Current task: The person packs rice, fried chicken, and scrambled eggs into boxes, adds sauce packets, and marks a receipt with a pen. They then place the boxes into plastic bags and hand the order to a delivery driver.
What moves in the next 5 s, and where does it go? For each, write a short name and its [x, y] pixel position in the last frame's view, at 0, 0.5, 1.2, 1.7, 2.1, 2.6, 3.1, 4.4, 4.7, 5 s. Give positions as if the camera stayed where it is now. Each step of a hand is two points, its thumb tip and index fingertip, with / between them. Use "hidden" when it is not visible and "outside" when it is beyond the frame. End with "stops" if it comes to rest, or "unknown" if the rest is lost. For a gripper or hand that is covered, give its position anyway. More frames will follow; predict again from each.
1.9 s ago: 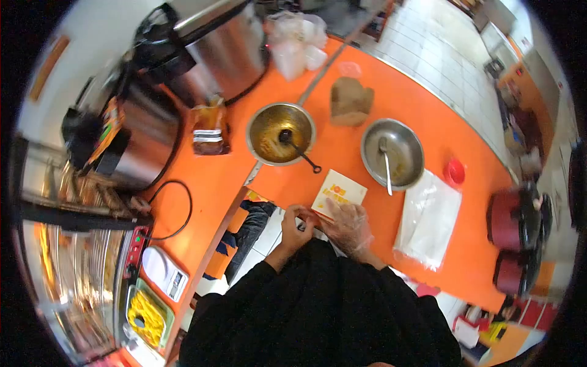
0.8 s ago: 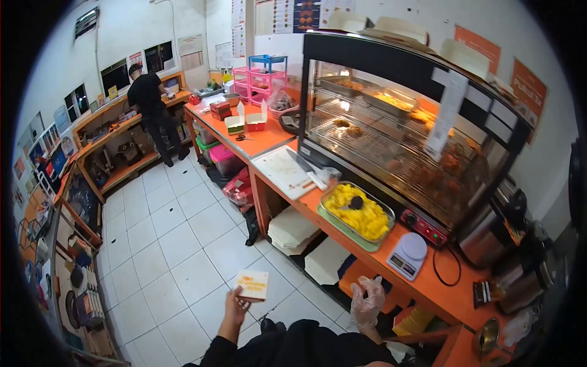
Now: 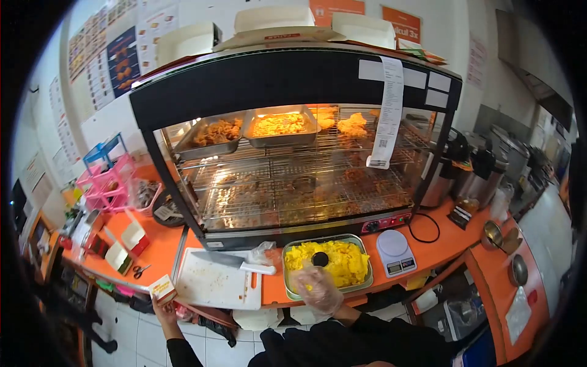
small closed box with yellow lettering: [162, 289] [159, 266] stops
green takeaway box with open lid: [118, 257] [118, 257] [119, 256] [112, 253] [349, 300] [451, 268] [447, 212] stops
rice cooker lid: [486, 153] [486, 153] [486, 153] [486, 153] [486, 153] [486, 153] [486, 153] [492, 117] [494, 119] [497, 119]
left hand: [151, 292]/[159, 291] [155, 267]/[155, 270] [126, 272]/[119, 268] [133, 280]/[128, 277] [332, 329]/[333, 323] [430, 277]/[433, 271] [445, 206]/[446, 200] [482, 157]/[478, 151] [480, 154]/[472, 151] [483, 156]/[477, 155]
right hand: [300, 280]/[298, 276] [285, 288]/[284, 285] [259, 308]/[256, 305] [283, 323]/[287, 317] [362, 361]/[397, 332] [467, 284]/[474, 273] [467, 227]/[472, 218] [504, 102]/[503, 98] stops

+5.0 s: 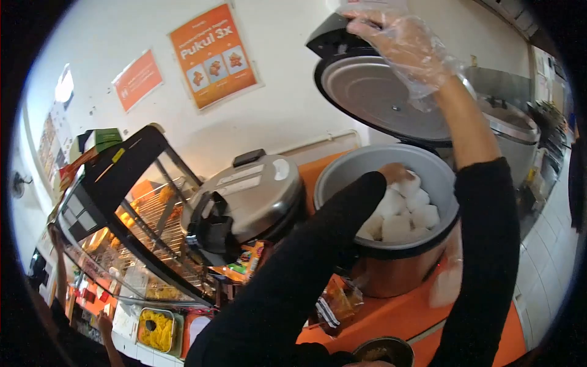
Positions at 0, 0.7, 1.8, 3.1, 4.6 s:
rice cooker lid: [390, 92] [335, 121] [257, 242] stops
paper-wrapped rice ball: [404, 182] [385, 195] outside [97, 320] [79, 318]
left hand: [414, 178]/[407, 175] [324, 247]/[329, 186] outside [111, 333]/[118, 333] [105, 335]/[111, 333]
right hand: [359, 23]/[361, 18] [322, 91]/[321, 53] [160, 287]/[161, 277] [152, 250]/[159, 248] [111, 307]/[117, 291]

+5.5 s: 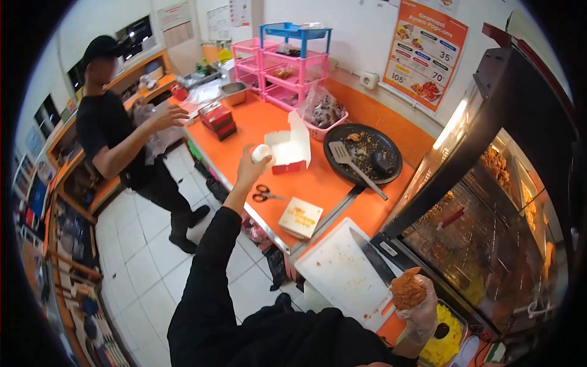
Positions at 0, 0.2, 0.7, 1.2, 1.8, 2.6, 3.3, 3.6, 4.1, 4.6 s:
red takeaway box with open lid: [288, 151] [288, 151] [290, 153] [308, 165] [314, 178] [317, 174] stops
paper-wrapped rice ball: [261, 153] [282, 134] [304, 178] stops
piece of fried chicken: [407, 290] [392, 291] [384, 275] [329, 167] [317, 185] stops
black serving scoop: [439, 330] [439, 330] [439, 330] [439, 330] [439, 330] [439, 330] [442, 322] [462, 325] [457, 325] [452, 324]
left hand: [271, 153]/[256, 142] [287, 141]/[276, 126] [281, 136]/[274, 126] [291, 170]/[286, 162] [303, 190]/[303, 173] [302, 174]/[303, 161] [413, 340]/[420, 331] [405, 346]/[414, 335] [398, 337]/[406, 330] [396, 342]/[403, 338]
right hand: [398, 316]/[416, 275] [374, 310]/[401, 280] [366, 291]/[390, 268] [329, 182]/[332, 160] [329, 189]/[316, 178] [351, 224]/[353, 213] [435, 327]/[450, 327] [463, 333]/[465, 331] [428, 326]/[429, 326] [449, 322]/[445, 333]

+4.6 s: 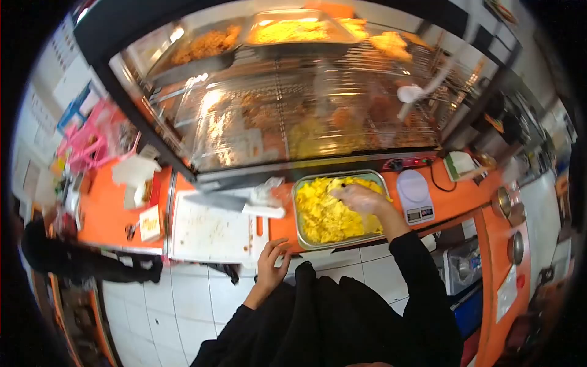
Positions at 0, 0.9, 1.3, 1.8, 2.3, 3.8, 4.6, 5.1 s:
red takeaway box with open lid: [139, 185] [139, 185] [139, 185] [139, 185] [139, 185] [139, 185] [106, 190] [99, 205]
black serving scoop: [341, 188] [107, 204] [106, 191] [153, 204] [320, 213] hidden hidden hidden
portion of scrambled eggs: hidden [151, 184] [95, 214] stops
short paper receipt: outside outside outside outside outside [63, 252] [65, 210] [65, 205]
left hand: [288, 251]/[289, 243] [189, 298]/[187, 296] [150, 295]/[148, 292] [127, 213]/[125, 210] [433, 113]/[453, 88] [64, 269]/[49, 247] [64, 216]/[57, 202] [68, 209]/[62, 199]
right hand: [332, 190]/[343, 201] [135, 192]/[139, 194] [130, 190]/[125, 175] [188, 216]/[191, 197] [332, 223]/[347, 206] [153, 184]/[160, 190] [122, 189]/[127, 189] [99, 163]/[100, 162]

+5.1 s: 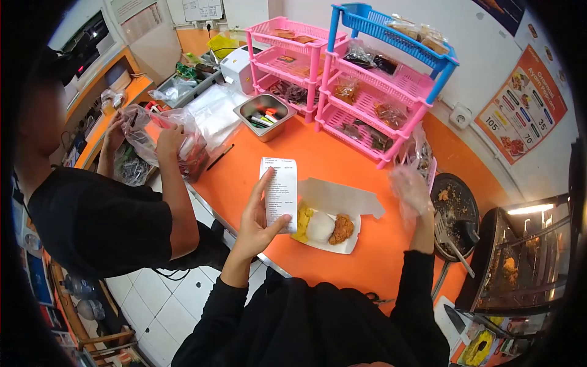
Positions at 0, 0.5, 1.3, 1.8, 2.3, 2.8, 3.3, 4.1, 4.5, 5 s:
short paper receipt: [279, 195] [274, 185] [277, 200] [259, 211] [257, 214] [265, 209] [271, 206] [266, 216] [275, 218] [303, 211]
green sauce packet: hidden hidden [374, 141] [371, 147] [345, 180] [344, 179] [338, 202] [323, 210] stops
red sauce packet: hidden hidden hidden hidden hidden hidden hidden hidden [410, 157] [326, 225]
left hand: [294, 218]/[272, 168] [283, 205]/[246, 156] [278, 200]/[269, 194] [261, 209]/[256, 197] [258, 212]/[253, 199] [269, 213]/[259, 190] [276, 214]/[265, 186] [240, 213]/[255, 189] [249, 211]/[265, 190] [282, 202]/[299, 182]
right hand: [392, 178]/[391, 176] [369, 139]/[376, 138] [384, 133]/[380, 133] [398, 137]/[388, 135] [381, 130]/[376, 131] [350, 191]/[349, 179] [339, 211]/[339, 206] [393, 151]/[394, 155] [420, 153]/[413, 148] [394, 246]/[412, 226]

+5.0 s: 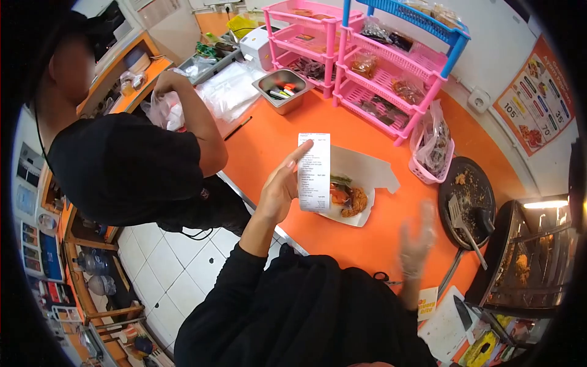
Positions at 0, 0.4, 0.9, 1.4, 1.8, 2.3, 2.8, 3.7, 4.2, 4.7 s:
small closed box with yellow lettering: [427, 304] [418, 299] [402, 264] [333, 245] stops
short paper receipt: [314, 172] [343, 157] [347, 156] [335, 158] stops
long stack of brown cardboard boxes: hidden hidden hidden hidden [334, 294] [334, 294] [334, 294] [340, 316] hidden hidden
left hand: [292, 158]/[311, 143] [334, 143]/[345, 129] [351, 145]/[359, 129] [322, 174]/[318, 155] [316, 254]/[319, 248] [329, 315]/[338, 314] [313, 299]/[328, 296] [342, 289]/[358, 286] [356, 290]/[360, 276] [307, 274]/[310, 258]
right hand: [407, 220]/[426, 199] [406, 302]/[435, 280] [391, 272]/[413, 240] [369, 293]/[389, 289] [328, 320]/[318, 313] [315, 360]/[311, 353] [310, 336]/[307, 331] [328, 337]/[327, 338] [362, 295]/[365, 295] [371, 302]/[376, 300]

